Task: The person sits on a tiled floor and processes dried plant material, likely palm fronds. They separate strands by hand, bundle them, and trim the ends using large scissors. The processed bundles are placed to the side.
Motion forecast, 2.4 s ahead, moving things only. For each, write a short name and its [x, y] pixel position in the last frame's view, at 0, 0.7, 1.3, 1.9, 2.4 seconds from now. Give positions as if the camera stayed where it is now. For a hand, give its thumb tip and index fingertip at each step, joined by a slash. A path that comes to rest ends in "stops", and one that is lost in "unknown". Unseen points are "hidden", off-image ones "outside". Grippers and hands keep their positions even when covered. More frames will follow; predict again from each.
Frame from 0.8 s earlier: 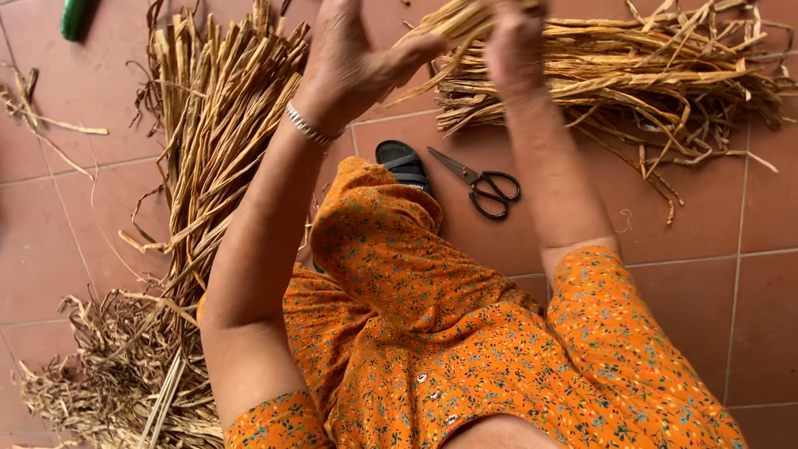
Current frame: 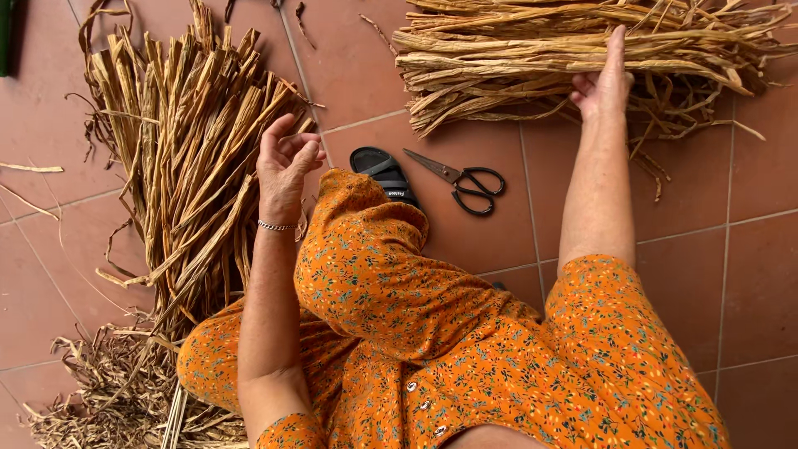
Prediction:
thick bundle of trimmed dried stalks: [580, 85] [567, 46] [566, 27] [564, 37] [539, 32]
left hand: [313, 144]/[291, 117] [302, 180]/[279, 160] [308, 190]/[288, 171] [322, 192]/[303, 173] [320, 201]/[307, 191]
right hand: [618, 23]/[606, 51] [467, 124]/[453, 44] [483, 98]/[467, 8] [486, 125]/[470, 52] [510, 66]/[487, 22]

